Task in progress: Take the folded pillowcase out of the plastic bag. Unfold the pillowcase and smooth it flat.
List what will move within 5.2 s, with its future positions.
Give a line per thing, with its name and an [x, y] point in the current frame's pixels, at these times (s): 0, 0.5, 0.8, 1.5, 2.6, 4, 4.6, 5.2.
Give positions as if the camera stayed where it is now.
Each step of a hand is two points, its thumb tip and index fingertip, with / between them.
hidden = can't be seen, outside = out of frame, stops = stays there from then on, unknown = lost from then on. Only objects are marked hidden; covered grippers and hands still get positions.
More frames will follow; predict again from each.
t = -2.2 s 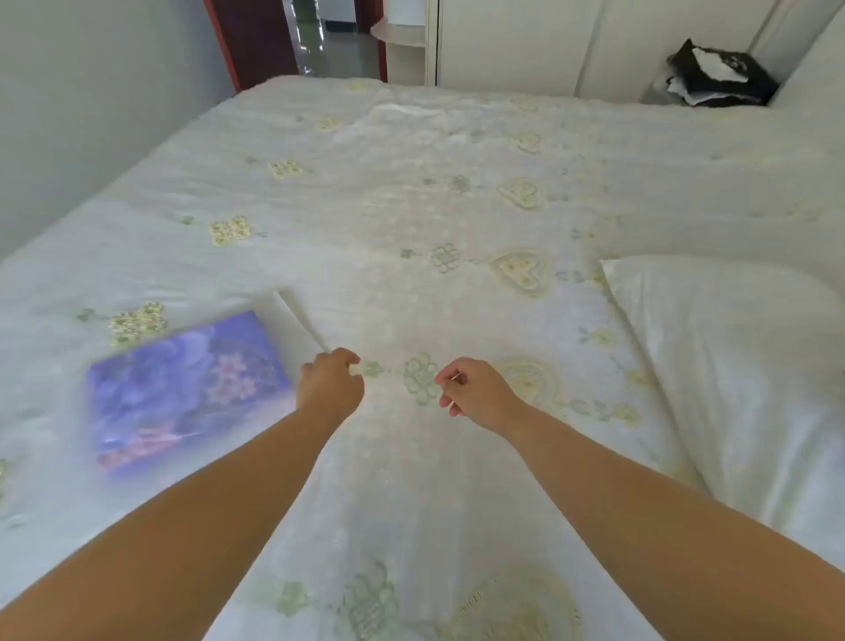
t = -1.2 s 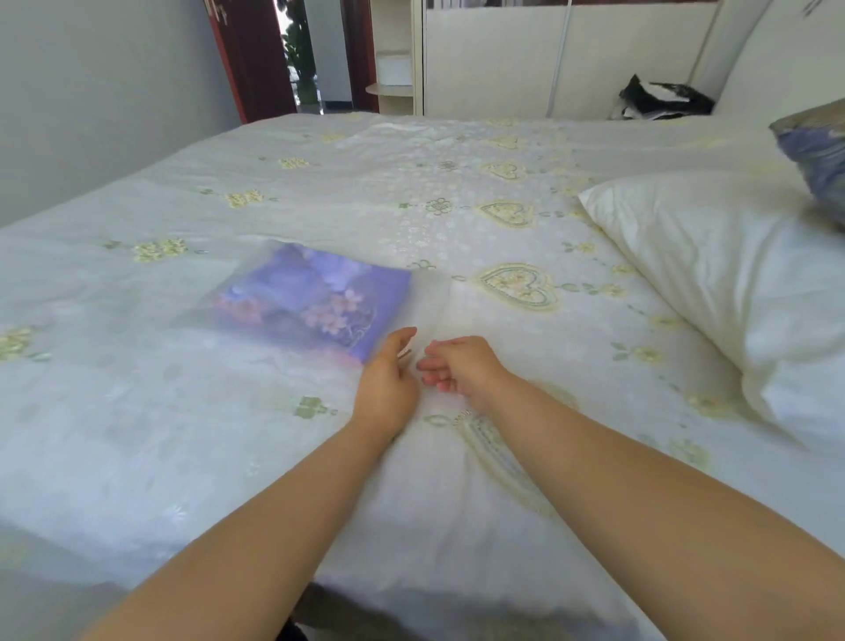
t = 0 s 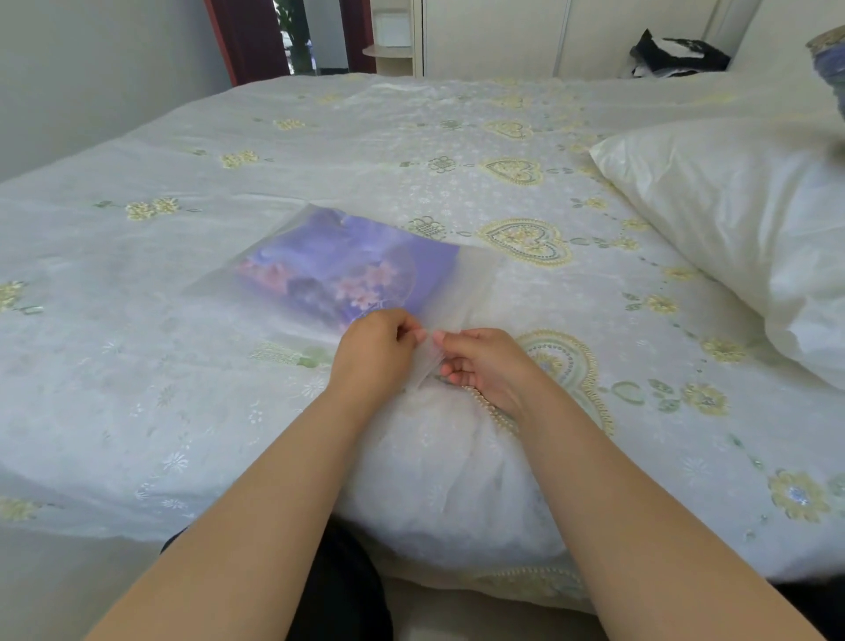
translucent plastic bag: [350, 286] [357, 286] [335, 264] [275, 277] [286, 278] [238, 307] [212, 279] outside
purple floral pillowcase: [347, 271] [356, 271] [369, 259] [367, 277] [390, 280] [429, 329] [446, 340] [416, 316]
left hand: [417, 327]/[417, 333] [451, 322]/[421, 339] [357, 261]/[359, 270] [337, 232]/[339, 251] [375, 253]/[374, 274] [147, 298]/[119, 270] [284, 334]/[272, 287] [335, 288]/[324, 323]
right hand: [431, 338]/[433, 346] [442, 334]/[440, 343] [453, 332]/[460, 331] [477, 304]/[484, 325] [436, 296]/[445, 315] [553, 311]/[542, 314] [576, 326]/[565, 325] [480, 289]/[482, 260]

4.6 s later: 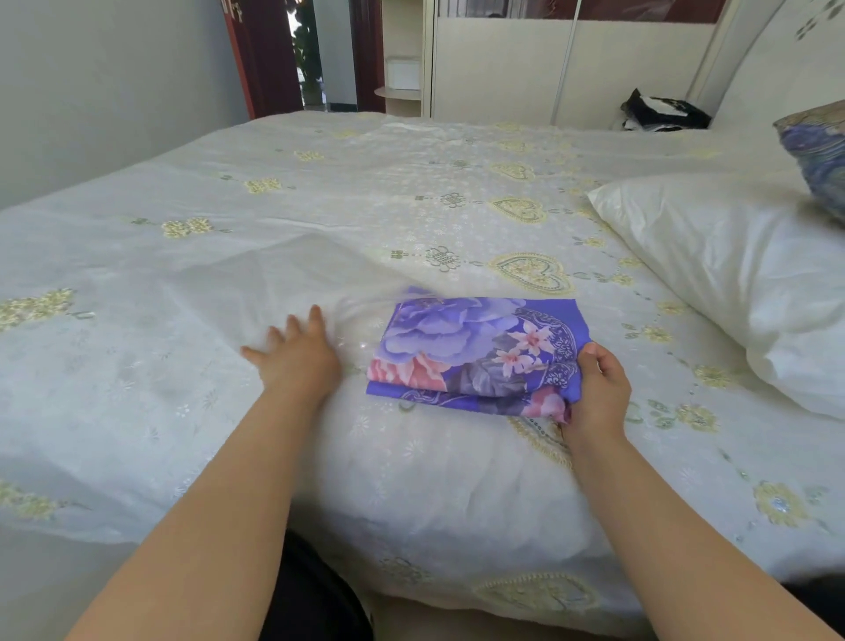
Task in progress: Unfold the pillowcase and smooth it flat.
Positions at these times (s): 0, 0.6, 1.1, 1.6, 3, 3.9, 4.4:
translucent plastic bag: [284, 293] [30, 329] stops
purple floral pillowcase: [478, 354] [451, 335] [287, 240] [218, 270] [480, 376] [524, 397] [582, 498]
purple floral pillowcase: hidden hidden [76, 177] [181, 327] stops
left hand: [319, 346]/[309, 304] [372, 307]/[356, 339] [184, 243]/[157, 223] [189, 275]/[197, 258] [425, 231]/[408, 253] [344, 174]/[321, 184] [553, 146]/[509, 156]
right hand: [583, 349]/[574, 348] [502, 312]/[504, 287] [362, 232]/[365, 215] [331, 297]/[338, 288] [633, 225]/[616, 224] [745, 177]/[732, 218] [573, 183]/[548, 214]

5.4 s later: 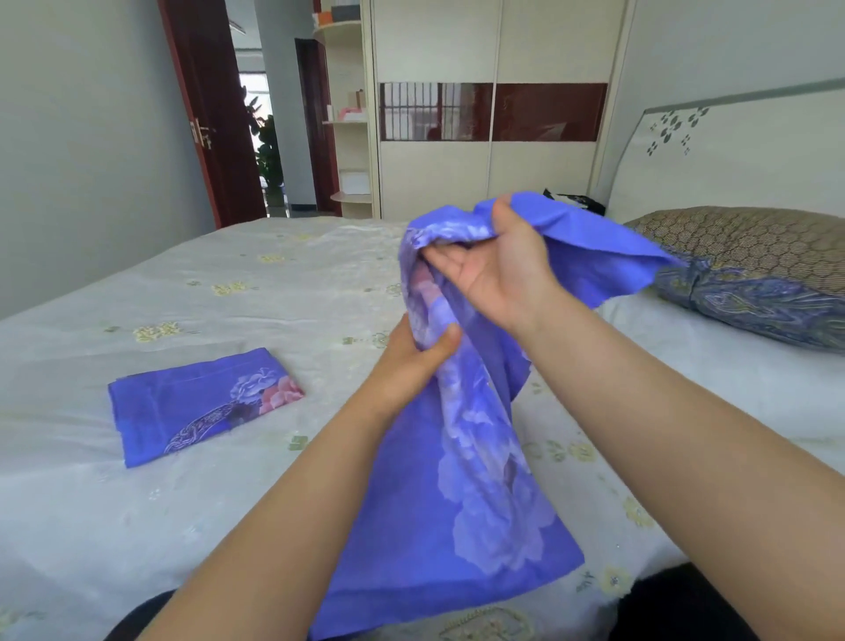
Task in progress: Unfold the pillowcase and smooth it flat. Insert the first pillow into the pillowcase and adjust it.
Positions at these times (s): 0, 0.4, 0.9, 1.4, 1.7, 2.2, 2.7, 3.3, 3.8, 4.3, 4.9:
purple floral pillowcase: [469, 410] [436, 363] [383, 407] [391, 315] [382, 386] [338, 396] [325, 397] [317, 402] [348, 391] stops
blue paisley and brown pillow: [753, 271] [753, 271] [753, 271] [753, 271] [753, 271] [753, 271] [753, 271] [753, 271] [786, 279] [747, 294] [729, 279]
left hand: [454, 322]/[445, 309] [343, 364]/[352, 372] [313, 344]/[305, 339] [275, 317]/[282, 284] [217, 368]/[226, 353] [438, 403]/[446, 389] [374, 346]/[377, 341] [385, 367]/[398, 348] [475, 354]/[497, 344] [537, 326]/[560, 291] [712, 320]/[668, 312]
right hand: [501, 191]/[440, 219] [581, 230]/[573, 231] [502, 359]/[511, 358] [524, 345]/[530, 356] [469, 455]/[505, 458] [452, 429]/[448, 414] [462, 407]/[470, 417] [495, 385]/[486, 390] [701, 291]/[746, 244] [650, 325]/[641, 314] [644, 394]/[634, 390]

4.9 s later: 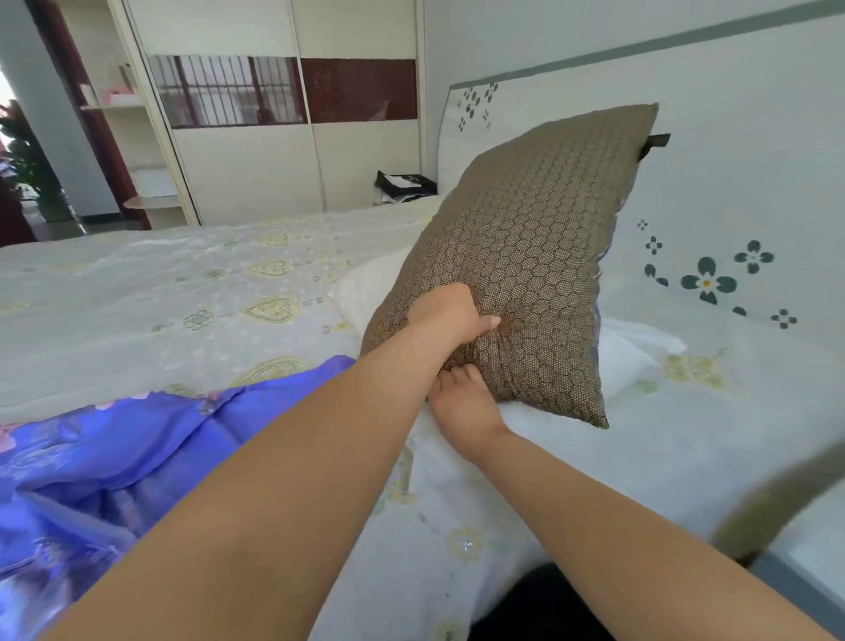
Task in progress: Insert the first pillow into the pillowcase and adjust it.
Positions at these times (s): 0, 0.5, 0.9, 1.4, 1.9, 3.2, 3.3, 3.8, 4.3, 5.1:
purple floral pillowcase: [132, 469] [132, 469] [132, 469] [132, 469] [132, 469] [132, 469] [132, 469] [132, 469] [3, 568] [55, 632]
blue paisley and brown pillow: [522, 258] [510, 245] [423, 213] [362, 260] [388, 480] [426, 453] [428, 456] [417, 458] [351, 481] [217, 570]
left hand: [499, 315]/[461, 312] [415, 287]/[403, 309] [390, 387]/[321, 353] [129, 341]/[149, 339] [241, 590]/[227, 509] [278, 464]/[264, 415] [293, 482]/[250, 445] [285, 508]/[241, 430] [15, 467]/outside outside
right hand: [455, 407]/[446, 403] [554, 331]/[520, 339] [393, 297]/[399, 306] [93, 263]/[73, 277] [221, 425]/[254, 388] [199, 548]/[265, 421] [241, 574]/[264, 407] [261, 567]/[259, 413] [270, 415]/[252, 355] [147, 430]/[93, 353]

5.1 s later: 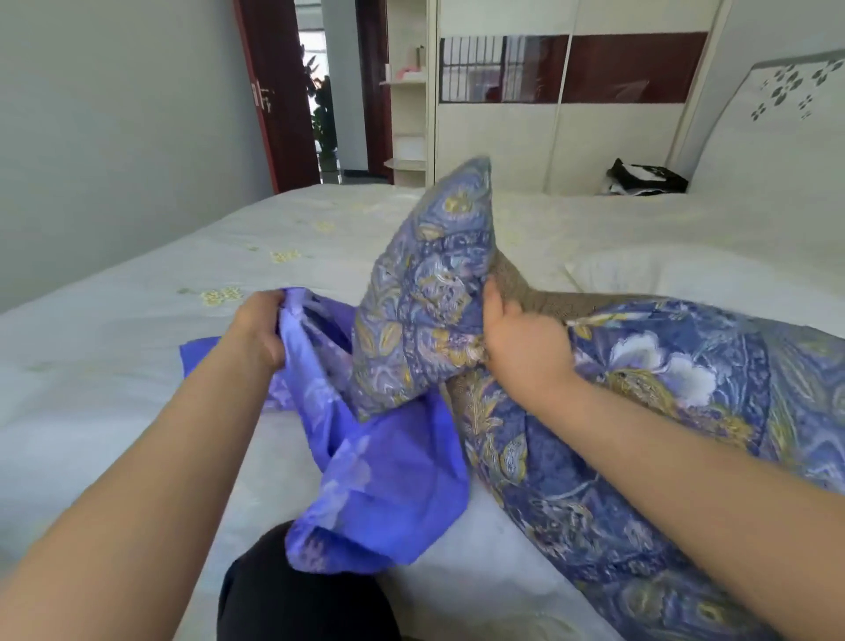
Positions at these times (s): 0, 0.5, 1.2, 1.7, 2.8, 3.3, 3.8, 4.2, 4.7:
purple floral pillowcase: [363, 443] [337, 472] [329, 506] [316, 529] [303, 504] [372, 300] [389, 295] [390, 291] [410, 293]
blue paisley and brown pillow: [627, 430] [607, 442] [605, 442] [624, 453] [626, 446] [632, 450] [615, 440] [589, 449] [542, 483]
left hand: [305, 299]/[326, 301] [280, 293]/[284, 297] [287, 278]/[291, 286] [339, 300]/[325, 304] [406, 290]/[393, 305] [370, 317]/[384, 298] [313, 361]/[318, 343] [354, 356]/[332, 374] [336, 350]/[340, 365]
right hand: [502, 328]/[494, 263] [433, 417]/[434, 336] [432, 438]/[398, 372] [370, 450]/[320, 410] [375, 418]/[361, 332] [413, 383]/[429, 311] [440, 362]/[472, 294] [455, 314]/[484, 293] [456, 331]/[505, 309]

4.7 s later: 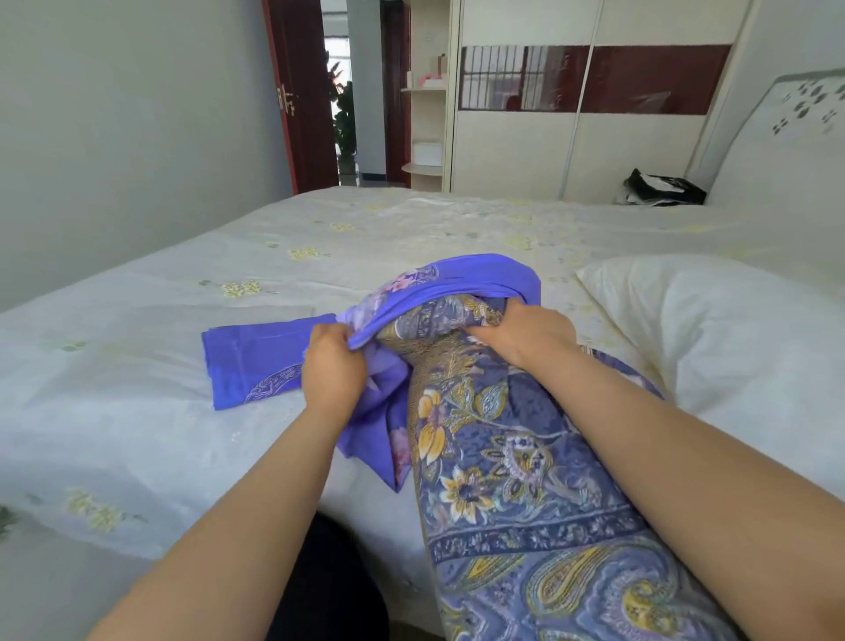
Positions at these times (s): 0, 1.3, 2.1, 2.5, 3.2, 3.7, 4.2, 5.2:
purple floral pillowcase: [422, 288] [421, 285] [414, 309] [408, 323] [350, 133] [399, 303] [399, 320] [434, 366]
blue paisley and brown pillow: [541, 476] [528, 467] [502, 487] [518, 493] [663, 259] [607, 427] [603, 426] [628, 443]
left hand: [351, 340]/[354, 354] [345, 307]/[356, 298] [416, 342]/[389, 303] [464, 337]/[439, 338] [378, 271]/[387, 266] [366, 351]/[333, 322] [416, 334]/[413, 340] [390, 410]/[389, 387]
right hand: [465, 326]/[513, 308] [395, 385]/[388, 345] [495, 355]/[506, 363] [534, 371]/[525, 396] [467, 200]/[452, 177] [394, 394]/[404, 332] [406, 409]/[414, 352] [428, 492]/[432, 480]

